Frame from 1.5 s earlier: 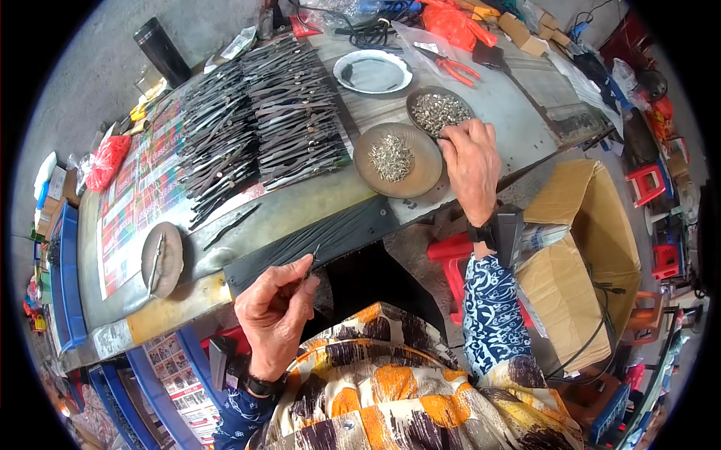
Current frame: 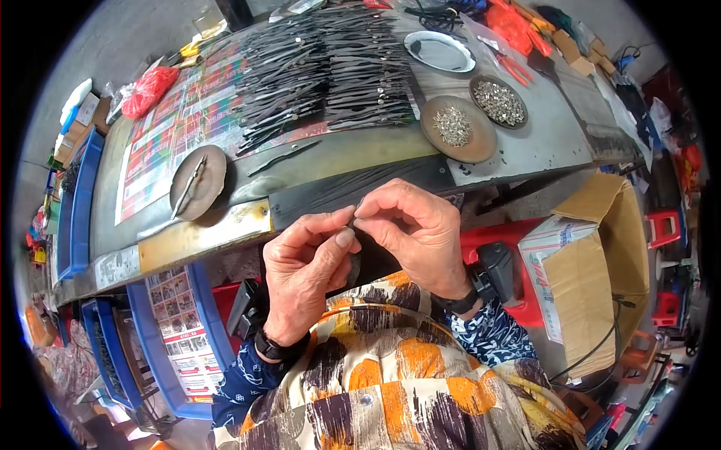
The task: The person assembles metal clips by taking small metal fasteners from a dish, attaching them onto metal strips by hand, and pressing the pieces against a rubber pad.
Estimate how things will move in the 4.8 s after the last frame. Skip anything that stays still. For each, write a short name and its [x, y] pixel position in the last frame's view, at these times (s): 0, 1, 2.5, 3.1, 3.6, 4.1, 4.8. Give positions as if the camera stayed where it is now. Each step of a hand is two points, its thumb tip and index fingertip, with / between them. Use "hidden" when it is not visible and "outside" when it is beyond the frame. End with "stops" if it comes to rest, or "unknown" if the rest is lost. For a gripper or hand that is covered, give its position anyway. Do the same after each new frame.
dark metal strip: [350, 227] [349, 224] [339, 225] [346, 221] [336, 205] [327, 191] hidden
left hand: [346, 239]/[349, 211] [333, 240]/[342, 227] [333, 243]/[336, 219] [335, 236]/[340, 216] [307, 215]/[321, 191] [321, 201]/[330, 178] [296, 215]/[298, 214]
right hand: [360, 220]/[363, 209] [368, 226]/[373, 209] [347, 225]/[363, 204] [352, 202]/[367, 204] [393, 170]/[407, 178] [392, 174]/[407, 179] [389, 174]/[401, 180]

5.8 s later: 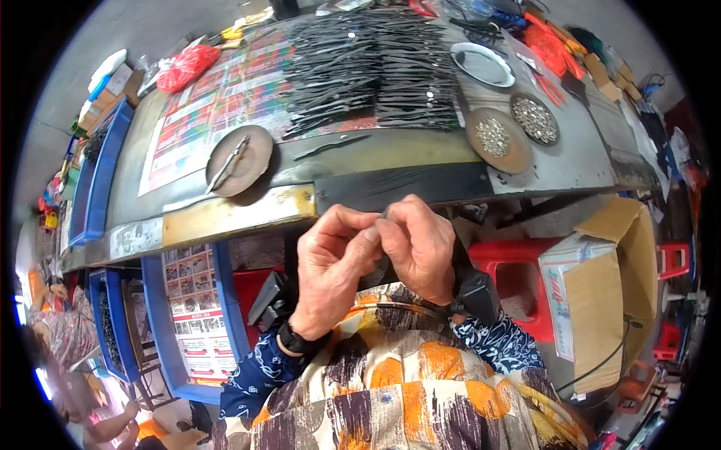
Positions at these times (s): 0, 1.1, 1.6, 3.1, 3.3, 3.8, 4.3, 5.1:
dark metal strip: [380, 222] [238, 147] [251, 133] [238, 157] stops
dark metal strip: [331, 146] [331, 146] [331, 146] [344, 133] [351, 147] [382, 211] [381, 223] [385, 221]
left hand: [374, 229]/[376, 222] [235, 148]/[233, 142] [246, 133]/[247, 126] [345, 134]/[348, 128] [356, 146]/[357, 143] [378, 214]/[383, 194] [372, 222]/[384, 205] [379, 227]/[387, 206]
right hand: [376, 224]/[389, 221] [409, 187]/[425, 192] [466, 165]/[476, 170] [501, 166]/[509, 164] [492, 172]/[498, 167] [419, 205]/[415, 194] [401, 210]/[407, 201] [399, 209]/[409, 198]

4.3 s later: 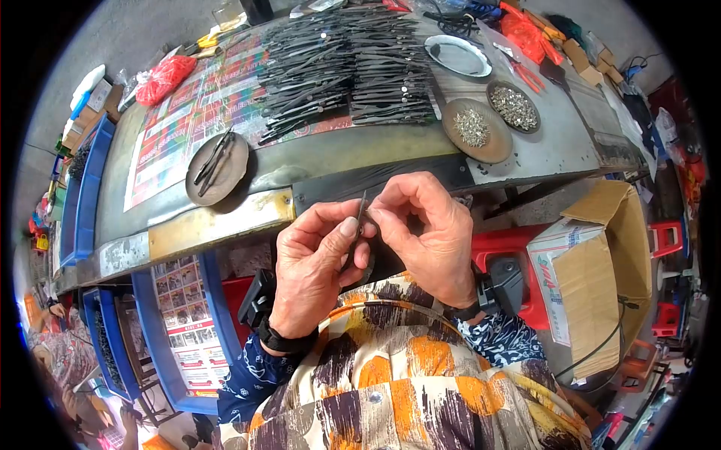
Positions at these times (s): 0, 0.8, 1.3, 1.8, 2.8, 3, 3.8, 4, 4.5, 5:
dark metal strip: [359, 222] [363, 219] [374, 219] [384, 195] [384, 200] [386, 203] [384, 205] [383, 211] [379, 222] [381, 223]
left hand: [349, 221]/[360, 204] [357, 226]/[364, 204] [373, 229]/[376, 196] [379, 210]/[395, 185] [382, 214]/[389, 190] [380, 218]/[388, 196] [378, 220]/[384, 197] [374, 226]/[381, 202] [370, 235]/[376, 212] [362, 236]/[375, 219]
right hand: [377, 208]/[383, 198] [376, 207]/[385, 195] [388, 207]/[385, 204] [521, 136]/[520, 130] [517, 129]/[519, 123] [517, 130]/[520, 124] [422, 199]/[425, 190] [399, 212]/[403, 201] [386, 217]/[395, 207] [395, 217]/[412, 195]

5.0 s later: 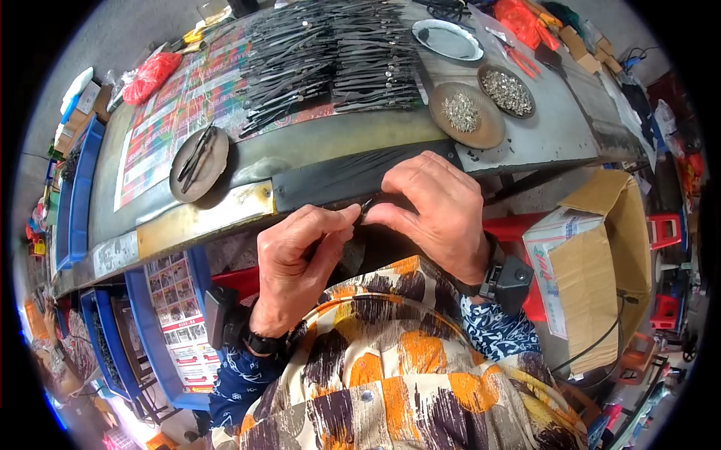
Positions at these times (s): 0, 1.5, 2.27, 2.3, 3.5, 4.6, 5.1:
dark metal strip: [360, 215] [349, 208] [305, 191] [301, 192] hidden hidden [204, 141]
left hand: [341, 229]/[353, 210] [338, 229]/[344, 205] [294, 212]/[307, 192] [289, 214]/[303, 192] [347, 177]/[351, 174] [292, 204]/[298, 199] [198, 153]/[197, 144]
right hand: [374, 208]/[391, 184] [349, 215]/[368, 193] [407, 153]/[420, 164] [407, 153]/[420, 165] [400, 159]/[414, 167] [397, 159]/[412, 167] [404, 164]/[416, 165]

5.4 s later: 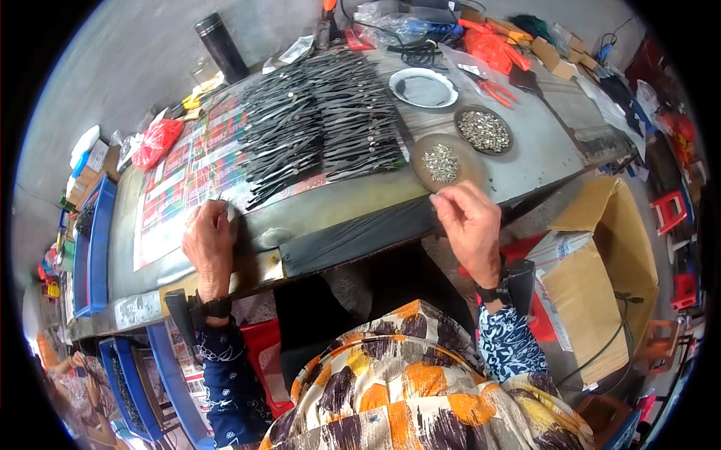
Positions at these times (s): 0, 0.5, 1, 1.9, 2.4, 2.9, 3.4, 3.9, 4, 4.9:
dark metal strip: [222, 207] [218, 216] [214, 225] stops
dark metal strip: hidden hidden hidden hidden [303, 207] [352, 271] [355, 280] [358, 275] [359, 275] [372, 257]
left hand: [220, 215]/[219, 208] [223, 204]/[221, 197] [278, 203]/[280, 189] [284, 191]/[283, 189] [292, 223]/[295, 209] [353, 292]/[355, 269] [356, 296]/[361, 275] [359, 296]/[359, 272] [358, 297]/[360, 271] [365, 268]/[371, 245]
right hand: [434, 196]/[442, 196] [449, 200]/[460, 175] [452, 201]/[454, 185] [453, 197]/[454, 192] [417, 224]/[424, 219] [373, 250]/[371, 243] [363, 251]/[363, 248] [364, 253]/[367, 249] [363, 255]/[366, 250] [378, 254]/[378, 249]

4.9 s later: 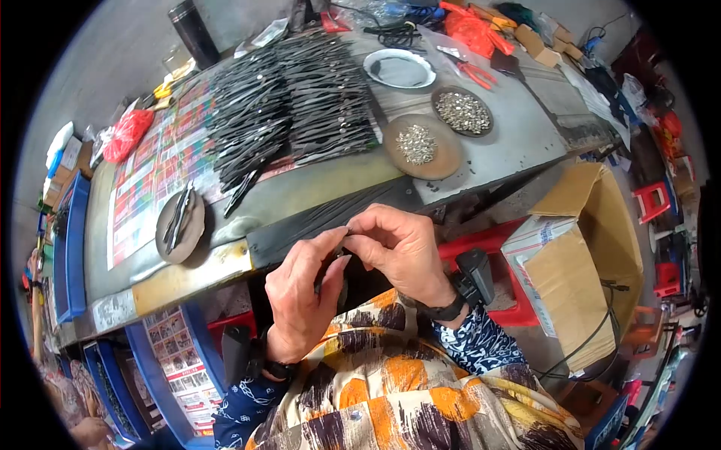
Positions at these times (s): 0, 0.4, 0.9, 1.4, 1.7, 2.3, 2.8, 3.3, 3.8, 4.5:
dark metal strip: [341, 245] [328, 225] [324, 222] [323, 234] [321, 238] [329, 242] [327, 260] [326, 261] [325, 260] [320, 254]
left hand: [335, 257]/[339, 231] [317, 244]/[329, 219] [317, 235]/[324, 216] [315, 249]/[319, 230] [316, 256]/[319, 235] [320, 255]/[324, 234] [323, 272]/[322, 248] [319, 280]/[322, 260] [306, 275]/[318, 258] [312, 272]/[315, 250]
right hand: [348, 241]/[348, 236] [465, 141]/[465, 133] [465, 136]/[464, 124] [463, 136]/[462, 125] [461, 134]/[460, 125] [392, 200]/[391, 193] [336, 254]/[336, 247] [337, 260]/[347, 235] [342, 263]/[335, 247] [327, 257]/[327, 243]

